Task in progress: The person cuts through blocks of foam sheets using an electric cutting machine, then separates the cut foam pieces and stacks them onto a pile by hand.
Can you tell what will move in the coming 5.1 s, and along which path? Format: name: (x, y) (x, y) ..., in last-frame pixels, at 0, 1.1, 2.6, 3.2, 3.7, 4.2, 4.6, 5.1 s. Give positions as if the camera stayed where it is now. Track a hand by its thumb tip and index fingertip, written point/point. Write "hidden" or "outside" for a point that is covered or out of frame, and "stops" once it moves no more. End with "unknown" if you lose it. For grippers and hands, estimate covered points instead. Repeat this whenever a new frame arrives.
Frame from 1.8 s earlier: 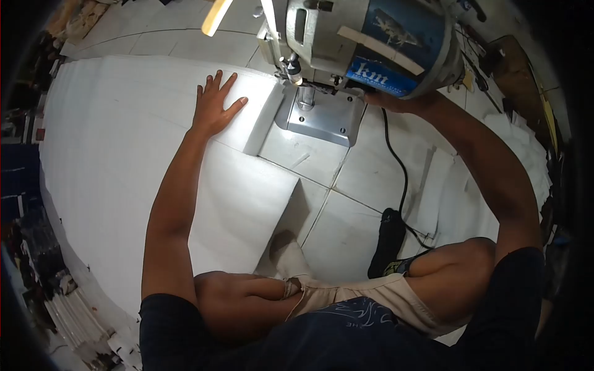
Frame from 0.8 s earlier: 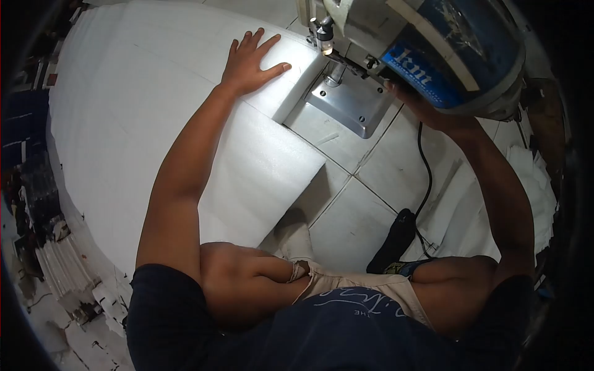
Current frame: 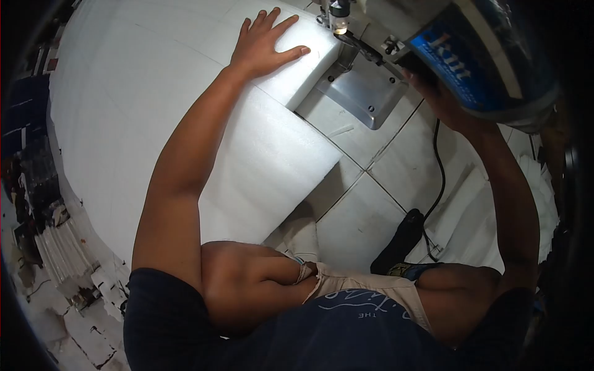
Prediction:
electric cutting machine with blue label: (427, 54) (413, 21) outside outside outside outside outside outside
left hand: (307, 56)/(296, 19) (306, 54)/(294, 17) (268, 28)/(258, 9) unknown
right hand: (414, 78)/(410, 67) (396, 72)/(395, 54) (341, 26)/(349, 1) (314, 11)/outside outside outside outside (310, 6)/outside

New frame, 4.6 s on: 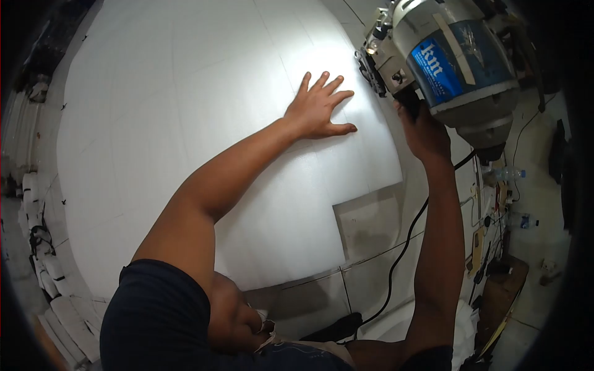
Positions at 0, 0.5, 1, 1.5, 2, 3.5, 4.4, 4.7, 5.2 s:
electric cutting machine with blue label: (432, 58) (443, 84) (464, 232) (455, 226) (440, 230) (434, 234) (439, 218) (441, 201) (439, 181)
left hand: (353, 131)/(349, 93) (352, 128)/(348, 92) (351, 125)/(348, 91) (345, 124)/(346, 90) (304, 146)/(309, 108) (346, 182)/(359, 137) (352, 186)/(364, 141) (353, 168)/(363, 127) (332, 149)/(328, 103)
right hand: (397, 105)/(416, 105) (410, 153)/(423, 136) (436, 268)/(444, 257) (438, 262)/(443, 252) (420, 269)/(434, 254) (391, 254)/(405, 242) (394, 237)/(403, 226) (393, 228)/(401, 218) (394, 211)/(402, 202)

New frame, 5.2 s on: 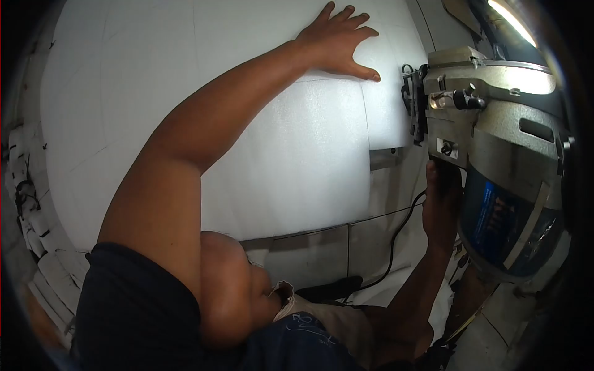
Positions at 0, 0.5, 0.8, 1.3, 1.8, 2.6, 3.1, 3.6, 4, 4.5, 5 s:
electric cutting machine with blue label: (484, 148) (485, 130) (482, 103) (475, 81) (468, 64) (472, 68) (485, 99) (448, 239) (453, 246) (484, 193) (489, 180)
right hand: (435, 166)/(438, 159) (436, 146)/(434, 145) (432, 125)/(434, 131) (425, 102)/(434, 118) (421, 84)/(430, 96) (421, 95)/(435, 99) (424, 147)/(438, 138) (406, 256)/(412, 251) (419, 256)/(432, 255) (456, 208)/(465, 205) (461, 199)/(474, 191)

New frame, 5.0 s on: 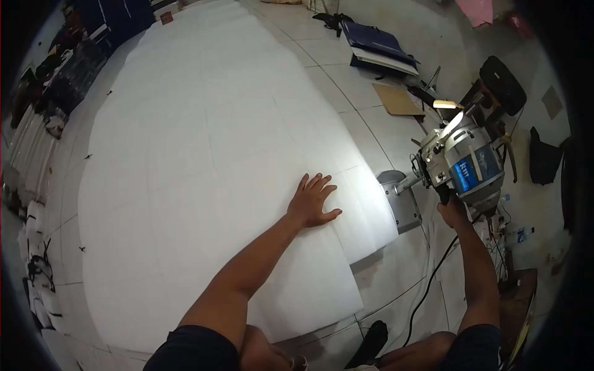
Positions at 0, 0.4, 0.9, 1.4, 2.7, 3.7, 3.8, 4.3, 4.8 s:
electric cutting machine with blue label: (450, 167) (445, 158) (424, 147) (425, 145) (414, 141) (407, 143) (405, 142) (402, 138) (404, 146)
left hand: (337, 212)/(334, 187) (330, 209)/(319, 184) (332, 214)/(326, 189) (333, 214)/(327, 185) (333, 215)/(328, 186) (334, 215)/(327, 188) (334, 215)/(327, 188) (337, 223)/(323, 196) (341, 224)/(324, 197)
right hand: (438, 202)/(447, 188) (440, 197)/(446, 184) (434, 176)/(437, 164) (431, 163)/(429, 148) (417, 152)/(413, 141) (411, 161)/(406, 149) (409, 162)/(404, 150) (403, 163)/(398, 154) (407, 167)/(404, 152)

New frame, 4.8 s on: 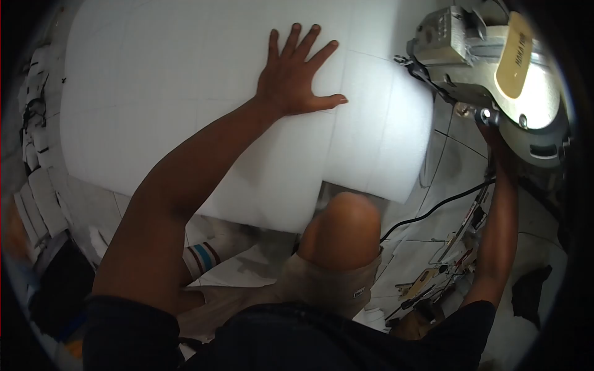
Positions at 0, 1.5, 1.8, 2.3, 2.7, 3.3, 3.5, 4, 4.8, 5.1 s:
electric cutting machine with blue label: (492, 88) (470, 48) (479, 47) (468, 49) (449, 36) (448, 25) (445, 23) (455, 35) (451, 25) (452, 28)
left hand: (340, 98)/(337, 44) (338, 95)/(324, 33) (334, 109)/(300, 51) (336, 115)/(298, 53) (336, 114)/(298, 53) (337, 114)/(297, 52) stops
right hand: (475, 110)/(486, 93) (456, 81)/(454, 67) (449, 79)/(456, 58) (452, 83)/(456, 76) (443, 76)/(450, 65) (437, 71)/(439, 46) (436, 62)/(438, 38) (439, 61)/(441, 49) (432, 61)/(438, 46) (434, 64)/(439, 51)

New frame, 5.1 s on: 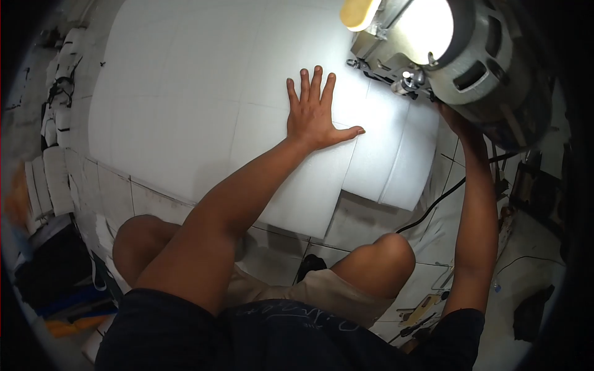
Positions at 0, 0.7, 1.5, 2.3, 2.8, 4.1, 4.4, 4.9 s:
white foam block: (411, 156) (411, 156) (404, 168) (397, 216) (399, 343) hidden hidden hidden
left hand: (359, 131)/(328, 74) (350, 125)/(328, 76) (355, 119)/(332, 74) (355, 118)/(334, 74) (354, 115)/(332, 70) (344, 110)/(327, 76) stops
right hand: (439, 93)/(443, 81) (407, 185)/(402, 178) (405, 196)/(395, 171) (375, 258)/(399, 217) (384, 349)/(392, 335) (380, 316)/(389, 320) (402, 234)/(413, 221) (375, 176)/(366, 157)

